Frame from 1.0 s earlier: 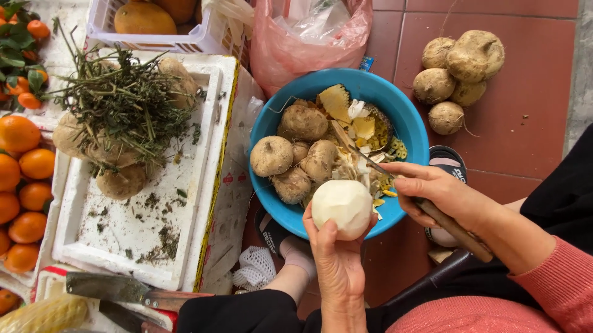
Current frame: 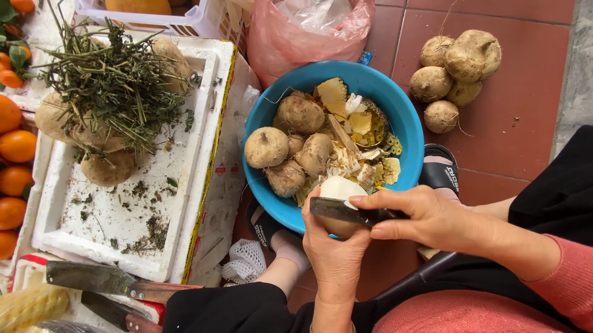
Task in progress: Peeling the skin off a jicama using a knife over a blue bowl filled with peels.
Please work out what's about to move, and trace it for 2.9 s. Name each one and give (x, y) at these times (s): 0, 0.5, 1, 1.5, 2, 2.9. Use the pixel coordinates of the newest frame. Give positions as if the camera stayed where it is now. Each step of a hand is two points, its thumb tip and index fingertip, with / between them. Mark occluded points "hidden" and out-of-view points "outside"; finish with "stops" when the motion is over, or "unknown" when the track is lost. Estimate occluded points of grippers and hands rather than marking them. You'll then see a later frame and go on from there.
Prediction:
knife with wooden handle: (366, 216) (380, 224) (371, 212) (392, 201) (412, 191) (387, 187)
left hand: (368, 219)/(317, 188) (345, 218)/(313, 191) (340, 226)/(311, 195) (331, 225)/(307, 191) (337, 231)/(306, 192) (329, 218)/(310, 176)
right hand: (378, 231)/(356, 202) (386, 245)/(367, 185) (370, 229)/(366, 174) (389, 208)/(365, 165) (393, 171)/(378, 133) (382, 201)/(373, 139)

